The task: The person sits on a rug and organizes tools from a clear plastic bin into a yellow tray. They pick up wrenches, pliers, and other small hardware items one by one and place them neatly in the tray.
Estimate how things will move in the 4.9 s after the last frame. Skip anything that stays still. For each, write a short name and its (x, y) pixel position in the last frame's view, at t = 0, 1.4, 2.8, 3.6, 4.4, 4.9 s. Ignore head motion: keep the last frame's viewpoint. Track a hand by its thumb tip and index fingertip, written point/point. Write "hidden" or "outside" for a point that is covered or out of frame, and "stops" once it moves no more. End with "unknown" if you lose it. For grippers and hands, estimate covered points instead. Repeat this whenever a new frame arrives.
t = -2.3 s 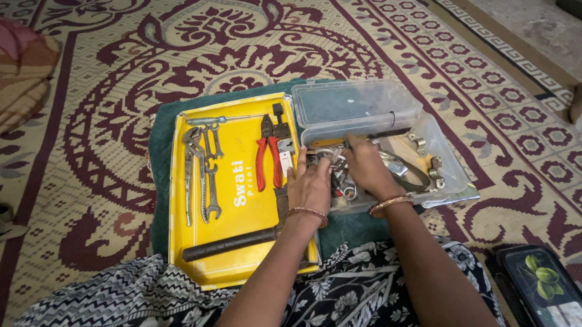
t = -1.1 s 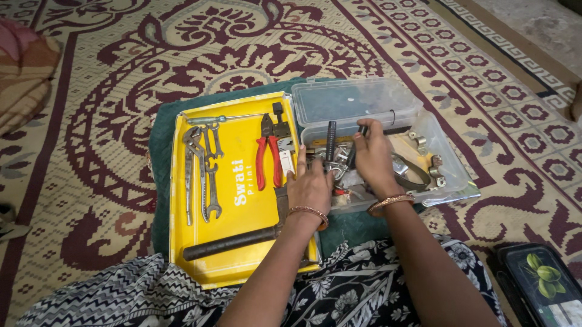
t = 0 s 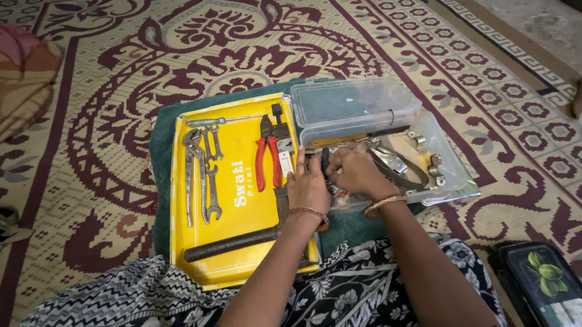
left hand: (321, 181)/(318, 154) (312, 173)/(310, 145) (265, 172)/(262, 154) (257, 177)/(255, 167) (262, 173)/(261, 169) (263, 172)/(261, 168)
right hand: (333, 176)/(331, 173) (322, 154)/(322, 150) (278, 179)/(268, 166) (274, 189)/(266, 184) (280, 191)/(268, 179) (277, 185)/(269, 178)

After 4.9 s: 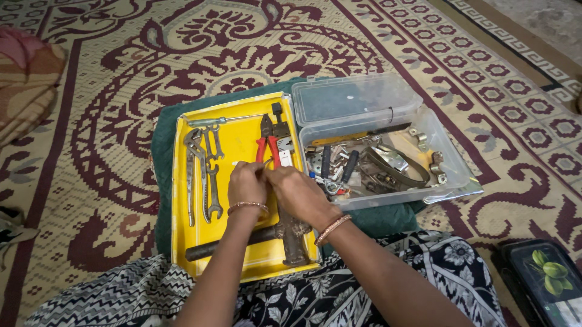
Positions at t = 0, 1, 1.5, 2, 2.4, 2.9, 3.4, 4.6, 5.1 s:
black-handled spring hand gripper: (337, 167) (337, 167) (337, 164) (337, 162) (335, 159) (340, 161) (337, 157) (270, 154) (255, 168)
left hand: (264, 172)/(263, 168) (289, 166)/(279, 147) (321, 165)/(318, 143) (341, 177)/(338, 165) (345, 181)/(337, 166) (341, 170)/(327, 142) (335, 166)/(310, 132) (263, 168)/(255, 151) (250, 178)/(244, 163)
right hand: (278, 185)/(270, 178) (299, 162)/(295, 142) (335, 160)/(321, 143) (354, 166)/(340, 160) (353, 178)/(345, 163) (342, 173)/(339, 155) (343, 135)/(345, 130) (288, 173)/(281, 146) (275, 188)/(265, 168)

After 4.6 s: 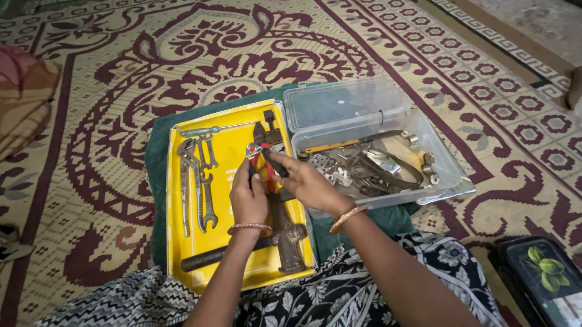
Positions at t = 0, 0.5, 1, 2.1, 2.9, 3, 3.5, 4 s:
black-handled spring hand gripper: (261, 162) (246, 176) (234, 187) (233, 188) (234, 172) (234, 171) (233, 165) (233, 158)
left hand: (254, 175)/(246, 159) (241, 186)/(235, 172) (233, 196)/(224, 183) (247, 219)/(236, 198) (247, 204)/(240, 184) (247, 200)/(238, 181) (247, 191)/(239, 175) (246, 185)/(238, 166)
right hand: (279, 180)/(271, 154) (266, 196)/(256, 175) (254, 206)/(245, 188) (258, 221)/(243, 205) (263, 212)/(245, 190) (263, 211)/(245, 188) (265, 209)/(246, 183) (261, 200)/(246, 174)

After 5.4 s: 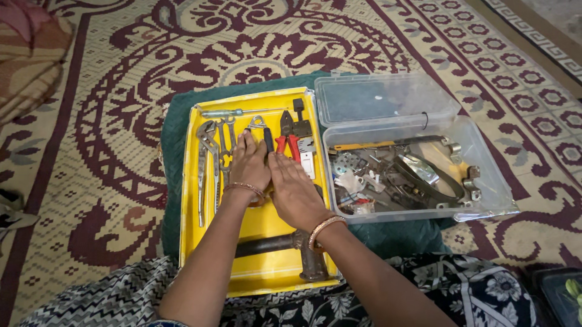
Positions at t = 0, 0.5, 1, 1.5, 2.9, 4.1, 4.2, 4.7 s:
left hand: (269, 155)/(262, 139) (269, 154)/(260, 135) (264, 161)/(256, 141) (266, 169)/(255, 145) (325, 173)/(317, 149) stops
right hand: (275, 193)/(274, 154) (275, 193)/(273, 155) (276, 195)/(270, 161) (285, 193)/(273, 160) (333, 186)/(327, 155) (339, 195)/(336, 166) (338, 198)/(342, 166) (334, 190)/(330, 154)

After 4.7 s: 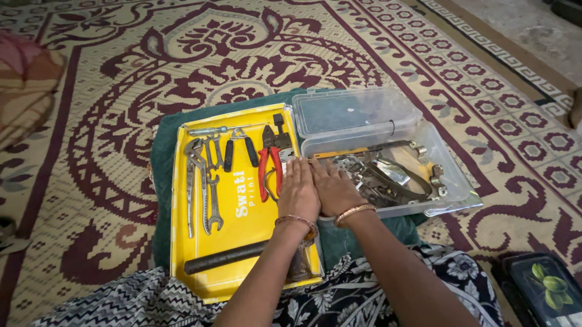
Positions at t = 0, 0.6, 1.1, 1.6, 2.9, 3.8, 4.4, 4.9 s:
small black rectangular hardware piece: hidden (314, 175) (313, 175) (311, 172) (273, 179) (247, 204) (250, 202) (249, 196)
left hand: (308, 180)/(301, 158) (309, 185)/(299, 159) (308, 184)/(298, 160) (306, 181)/(300, 155) (272, 179)/(270, 171) (249, 208)/(246, 201) (251, 211)/(245, 203) (252, 211)/(247, 194)
right hand: (316, 194)/(310, 161) (324, 180)/(323, 167) (325, 177)/(326, 166) (317, 167)/(307, 153) (283, 180)/(277, 169) (272, 216)/(250, 201) (271, 216)/(255, 202) (271, 218)/(256, 201)

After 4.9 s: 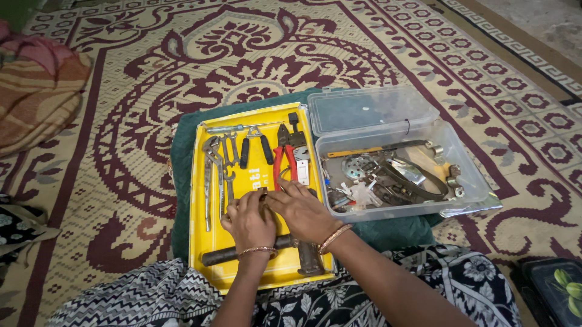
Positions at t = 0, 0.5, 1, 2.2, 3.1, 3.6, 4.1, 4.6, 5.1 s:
small black rectangular hardware piece: (263, 193) (261, 190) (259, 185) (258, 173) (257, 151) (256, 139) (253, 140) (255, 146) (255, 146)
left hand: (265, 208)/(260, 191) (265, 209)/(262, 191) (265, 208)/(263, 188) (271, 202)/(261, 177) (266, 179)/(257, 149) (264, 169)/(257, 142) (264, 174)/(254, 148) (274, 177)/(269, 151) (297, 184)/(292, 151)
right hand: (284, 215)/(269, 198) (282, 215)/(268, 195) (285, 216)/(276, 185) (278, 207)/(270, 179) (276, 210)/(272, 182) (276, 210)/(273, 181) (276, 212)/(273, 176) (288, 192)/(280, 161) (314, 190)/(304, 160)

